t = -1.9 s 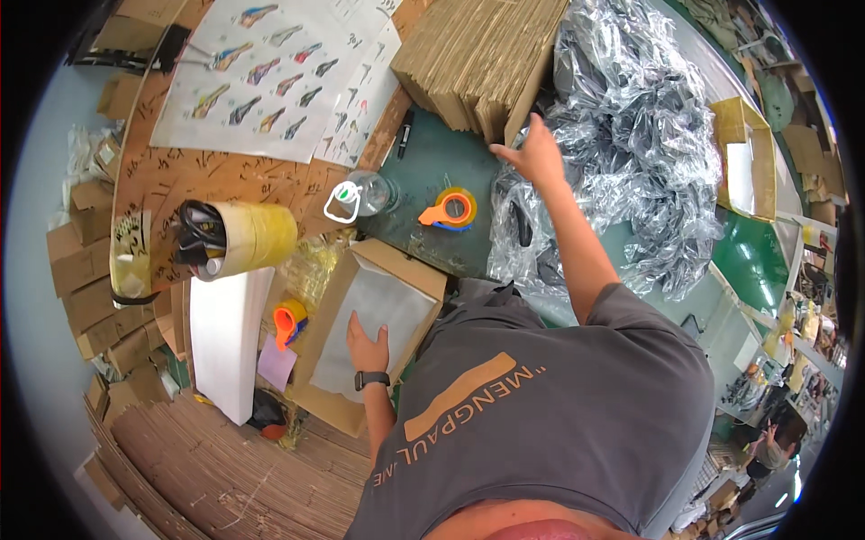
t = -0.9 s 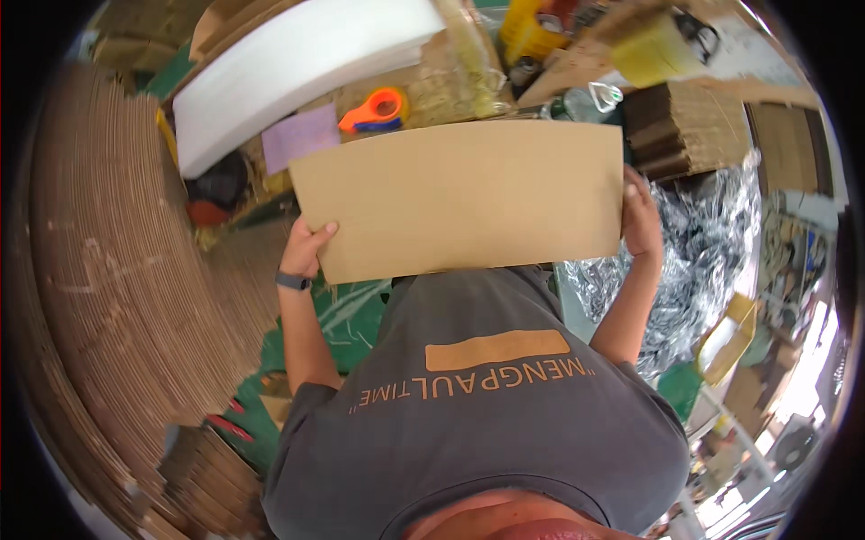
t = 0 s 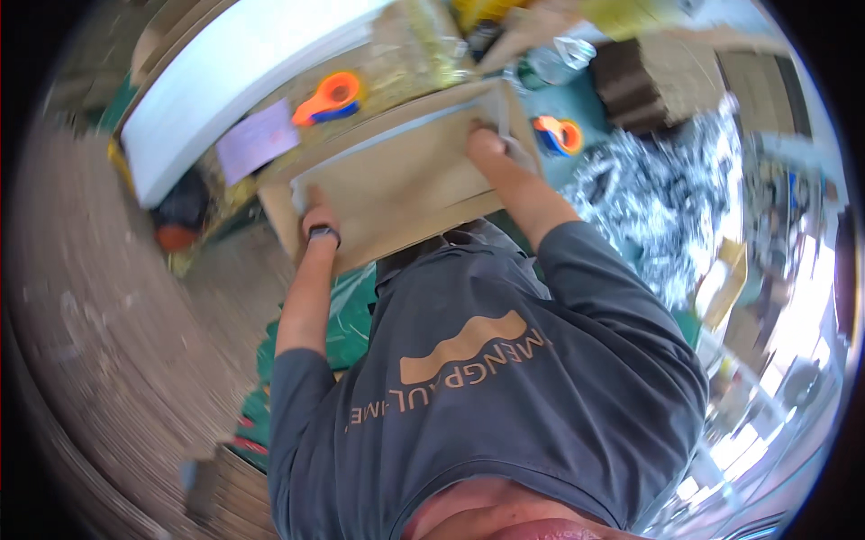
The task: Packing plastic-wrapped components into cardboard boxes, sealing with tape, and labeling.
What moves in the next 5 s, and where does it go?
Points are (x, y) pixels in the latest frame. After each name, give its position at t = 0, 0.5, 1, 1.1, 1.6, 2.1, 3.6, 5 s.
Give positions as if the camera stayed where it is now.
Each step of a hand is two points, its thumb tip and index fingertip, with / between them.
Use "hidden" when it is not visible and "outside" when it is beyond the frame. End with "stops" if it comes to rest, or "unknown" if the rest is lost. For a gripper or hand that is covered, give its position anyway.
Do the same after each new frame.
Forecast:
plastic-wrapped black saddle: (609, 184) (609, 184) (576, 171) (594, 171) (343, 207) (332, 194) (322, 207) (322, 207)
plastic-wrapped black saddle: hidden hidden hidden hidden hidden hidden (534, 204) (390, 144)
plastic-wrapped black saddle: hidden hidden hidden hidden hidden hidden (620, 201) (400, 106)
left hand: (339, 217)/(310, 194) (370, 192)/(347, 169) (446, 178)/(431, 154) (437, 192)/(422, 170) (342, 274)/(326, 262) (352, 288)/(345, 268) (547, 216)/(553, 221) (446, 166)/(429, 137)
right hand: (471, 147)/(477, 136) (620, 176)/(622, 194) (587, 155)/(578, 158) (604, 158)/(589, 157) (339, 197)/(337, 200) (319, 218)/(329, 215) (634, 203)/(662, 218) (459, 180)/(439, 136)

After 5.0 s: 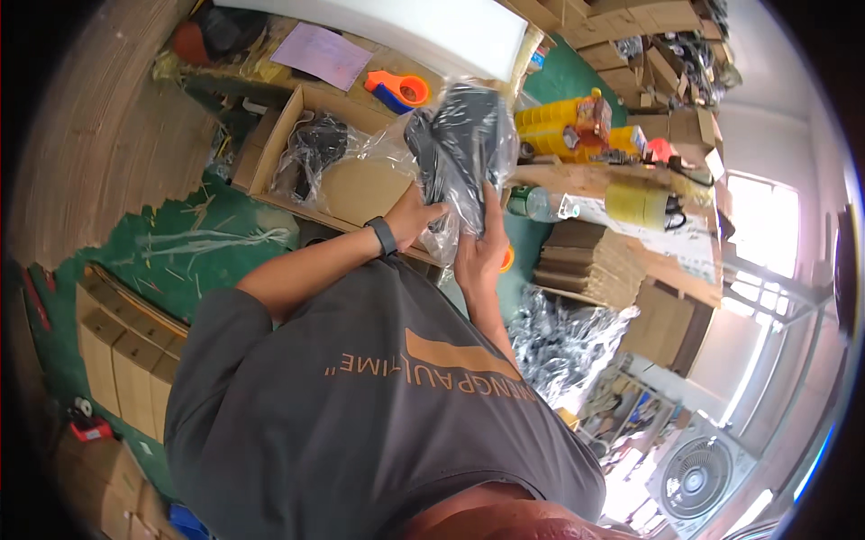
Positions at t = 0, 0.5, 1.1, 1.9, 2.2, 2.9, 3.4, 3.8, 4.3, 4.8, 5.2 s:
plastic-wrapped black saddle: (427, 159) (426, 134) (415, 159) (328, 160) stops
plastic-wrapped black saddle: (473, 146) (495, 120) (442, 156) (343, 168) (352, 169) stops
plastic-wrapped black saddle: hidden hidden hidden hidden (517, 342) (509, 297) (490, 277) (483, 231) (433, 200) (358, 180) (372, 174)
plastic-wrapped black saddle: hidden hidden hidden hidden hidden (527, 342) (487, 300) (556, 284) (460, 198) (376, 185) (392, 180)
left hand: (451, 206)/(456, 179) (447, 185)/(453, 161) (417, 221)/(428, 201) (352, 238)/(360, 217) (417, 272)/(422, 254) (492, 320)/(492, 313) (484, 305)/(483, 304) (476, 281)/(483, 269) (418, 243)/(436, 226) (339, 240)/(338, 208) (414, 271)/(421, 250)
right hand: (467, 220)/(487, 184) (469, 206)/(486, 164) (433, 156)/(433, 145) (363, 200)/(361, 178) (527, 322)/(535, 335) (507, 336)/(506, 327) (485, 319)/(498, 314) (525, 301)/(556, 289) (456, 202)/(454, 192) (374, 179)/(368, 183) (488, 264)/(478, 246)

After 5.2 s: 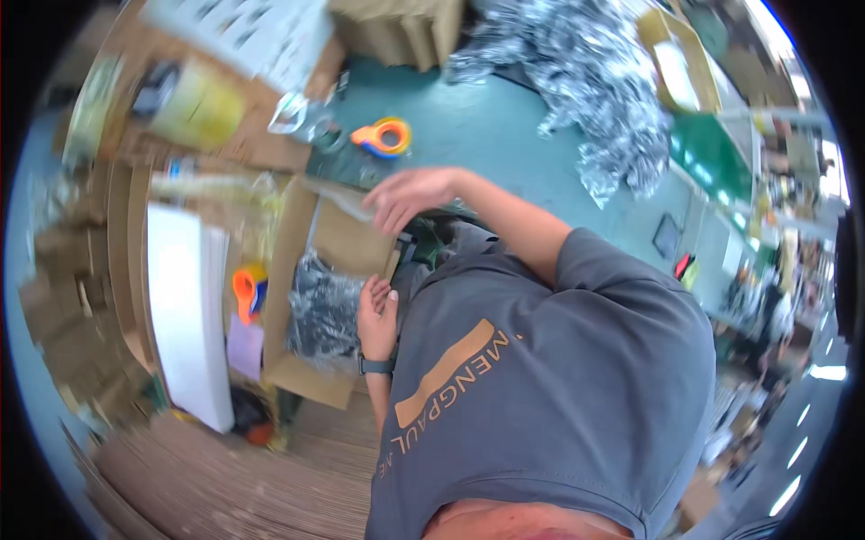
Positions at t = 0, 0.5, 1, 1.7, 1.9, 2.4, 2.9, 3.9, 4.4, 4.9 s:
plastic-wrapped black saddle: hidden (556, 100) (472, 158) (431, 215) (429, 215) (359, 242) (319, 302) (332, 242) (351, 259) (344, 258)
plastic-wrapped black saddle: hidden hidden hidden (576, 190) (522, 191) (482, 126) (461, 119) (306, 222) (363, 243) (349, 245)
left hand: (393, 293)/(377, 276) (497, 190)/(488, 168) (489, 175)/(488, 179) (451, 231)/(459, 236) (450, 236)/(455, 240) (400, 266)/(405, 266) (350, 300)/(357, 291) (372, 260)/(369, 239) (366, 339)/(350, 328) (376, 297)/(365, 283)
right hand: (388, 197)/(374, 199) (530, 110)/(548, 119) (595, 142)/(610, 140) (593, 156)/(621, 159) (535, 163)/(539, 165) (539, 148)/(547, 138) (460, 141)/(462, 138) (318, 251)/(310, 207) (368, 240)/(367, 241) (439, 137)/(442, 118)

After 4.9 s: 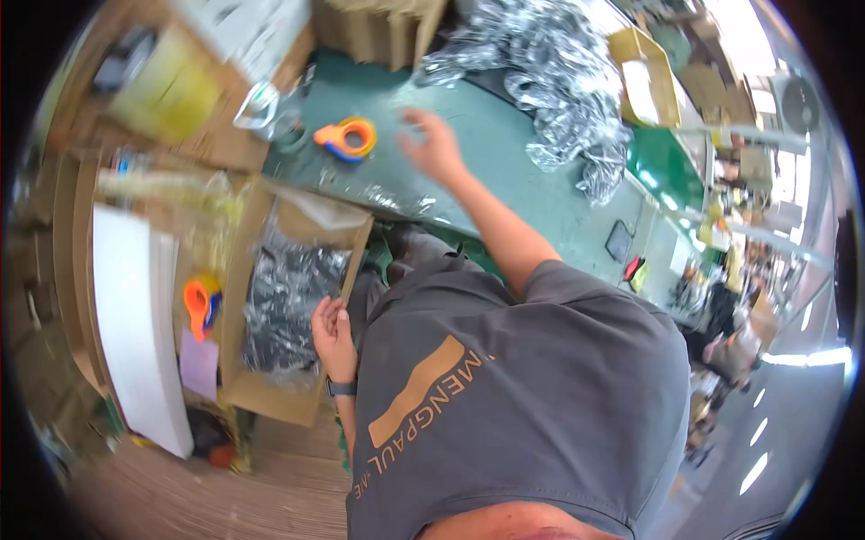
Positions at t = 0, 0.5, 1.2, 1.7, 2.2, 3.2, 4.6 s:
plastic-wrapped black saddle: hidden (539, 146) (477, 175) (394, 171) (305, 256) (287, 257) hidden
plastic-wrapped black saddle: hidden hidden (550, 138) (424, 118) (298, 217) (286, 239) hidden
white foam sheet: hidden hidden hidden hidden hidden (163, 350) (296, 296)
left hand: (342, 313)/(329, 298) (460, 194)/(450, 178) (482, 185)/(476, 181) (441, 200)/(405, 178) (362, 266)/(326, 247) (147, 318)/(146, 313) (291, 339)/(256, 355)
right hand: (406, 143)/(411, 123) (531, 152)/(539, 150) (560, 151)/(567, 136) (459, 182)/(451, 137) (297, 234)/(297, 218) (328, 221)/(322, 193) (300, 257)/(275, 242)

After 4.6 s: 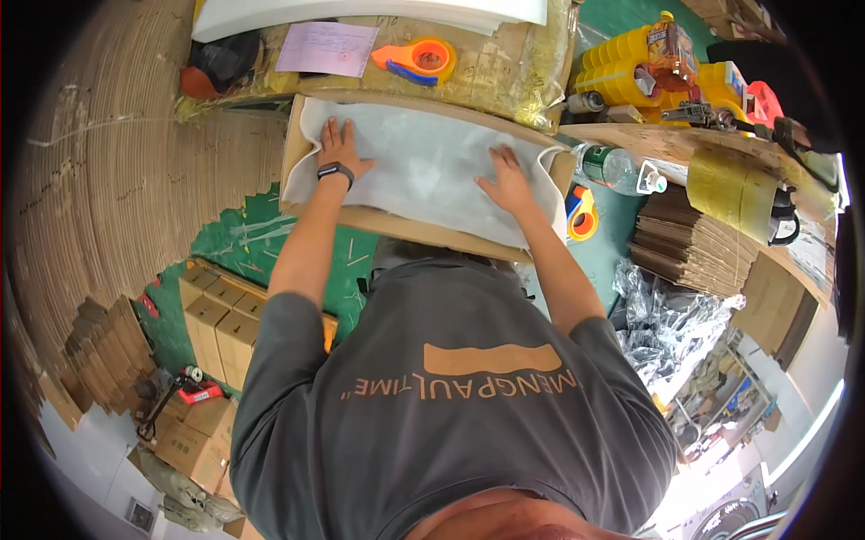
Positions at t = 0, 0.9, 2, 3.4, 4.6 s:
cardboard box: (426, 178) (422, 159) (440, 170) (408, 194) (400, 198)
orange and blue tape dispenser: (581, 215) (581, 215) (581, 215) (443, 192) (412, 287)
left hand: (371, 159)/(347, 118) (359, 211)/(366, 157) (394, 161)/(415, 108) (412, 197)/(410, 139) (396, 201)/(390, 144)
right hand: (479, 178)/(491, 149) (482, 251)/(497, 204) (539, 192)/(561, 194) (423, 170)/(445, 166) (404, 288)/(417, 279)

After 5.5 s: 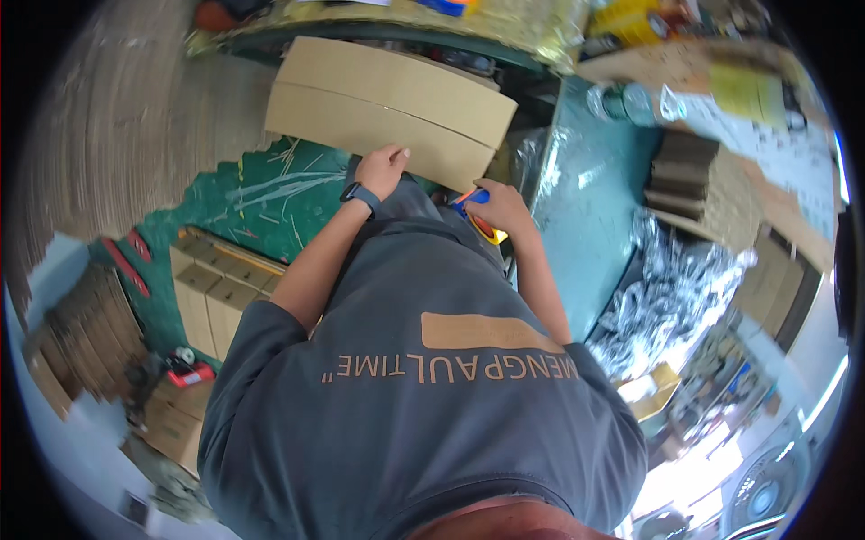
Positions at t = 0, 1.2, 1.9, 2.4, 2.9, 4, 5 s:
cardboard box: (389, 111) (412, 114) (396, 114) (393, 111) (401, 100) stops
orange and blue tape dispenser: (481, 216) (315, 86) (510, 161) (513, 158) (544, 2) (538, 6) (538, 6)
black marker pen: hidden hidden hidden hidden hidden (618, 189) (496, 260)
left hand: (406, 154)/(398, 149) (318, 67)/(317, 86) (451, 110)/(425, 84) (448, 113)/(422, 85) (443, 127)/(439, 91) (407, 131)/(423, 103) (396, 14)/(390, 7)
right hand: (470, 205)/(478, 183) (315, 103)/(321, 88) (512, 181)/(506, 159) (502, 162)/(505, 150) (540, 30)/(532, 13) (613, 180)/(630, 180) (500, 248)/(497, 246)

